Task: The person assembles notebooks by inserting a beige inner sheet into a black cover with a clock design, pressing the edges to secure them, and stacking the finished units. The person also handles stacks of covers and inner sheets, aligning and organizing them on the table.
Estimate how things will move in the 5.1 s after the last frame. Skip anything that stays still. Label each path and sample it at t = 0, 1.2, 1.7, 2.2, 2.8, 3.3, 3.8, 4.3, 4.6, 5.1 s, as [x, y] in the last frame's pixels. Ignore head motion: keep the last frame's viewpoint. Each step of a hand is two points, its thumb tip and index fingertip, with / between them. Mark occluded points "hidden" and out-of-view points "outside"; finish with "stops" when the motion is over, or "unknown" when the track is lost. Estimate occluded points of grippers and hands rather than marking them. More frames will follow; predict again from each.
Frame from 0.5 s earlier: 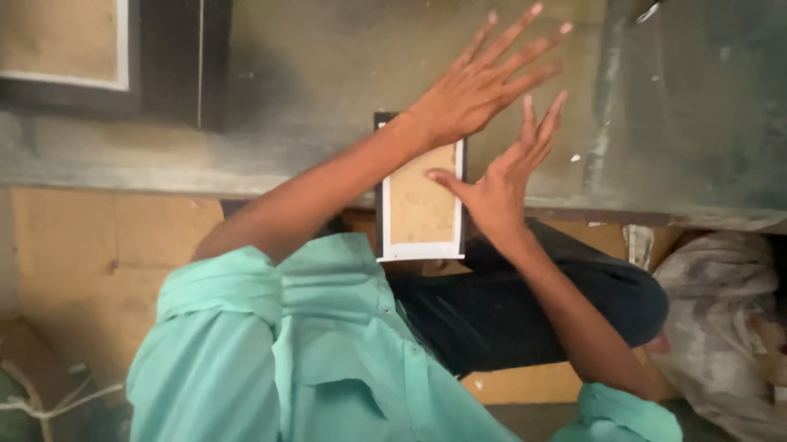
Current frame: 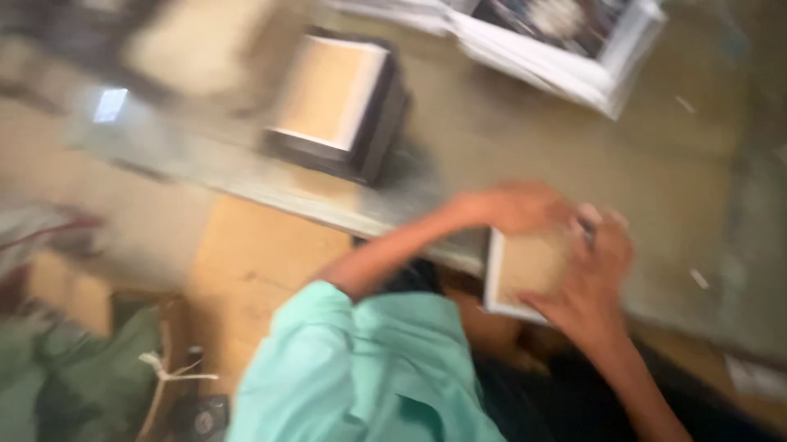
clock-print board with folded black edges: [536, 268] [535, 270] [535, 258] [517, 267] [521, 263] [518, 264] [521, 257] [327, 66] [338, 97] [333, 106]
left hand: [576, 232]/[587, 223] [519, 210]/[528, 229] [526, 206]/[535, 203] [509, 246]/[534, 207] [538, 154]/[524, 171] [579, 117]/[579, 100] [585, 156]/[570, 146] [330, 150]/[334, 111] [346, 161]/[345, 119] [362, 175]/[342, 119]
right hand: [511, 292]/[572, 224] [614, 237]/[588, 234] [576, 239]/[572, 218] [556, 237]/[565, 228] [527, 269]/[536, 224] [526, 268]/[581, 219] [509, 313]/[570, 225] [544, 267]/[600, 224] [528, 272]/[555, 234] [531, 270]/[552, 231]

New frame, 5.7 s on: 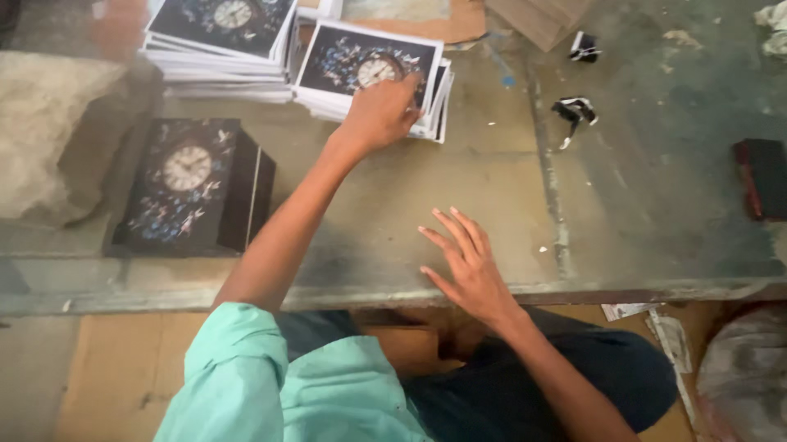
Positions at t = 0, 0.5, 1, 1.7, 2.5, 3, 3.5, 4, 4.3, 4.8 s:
white-bordered clock cover with beige backing: [370, 69] [382, 69] [398, 98] [359, 44] [393, 258] [405, 267] [402, 234] [400, 217] stops
white-bordered black clock cover: hidden hidden hidden [399, 105] [364, 85] [364, 85] [364, 85] hidden hidden hidden
left hand: [417, 119]/[418, 88] [420, 97]/[415, 93] [441, 104]/[437, 99] [400, 66]/[396, 59] [325, 171]/[335, 182] [386, 269]/[410, 246] [381, 241]/[401, 210] [376, 214]/[396, 193] [386, 229]/[399, 202] [382, 229]/[398, 210]
right hand: [424, 271]/[422, 229] [425, 266]/[425, 225] [460, 211]/[471, 176] [460, 132]/[451, 128] [468, 275]/[457, 247] [450, 265]/[453, 246] [428, 228]/[433, 207] [433, 217]/[436, 194] [439, 225]/[438, 205] [404, 240]/[404, 205]

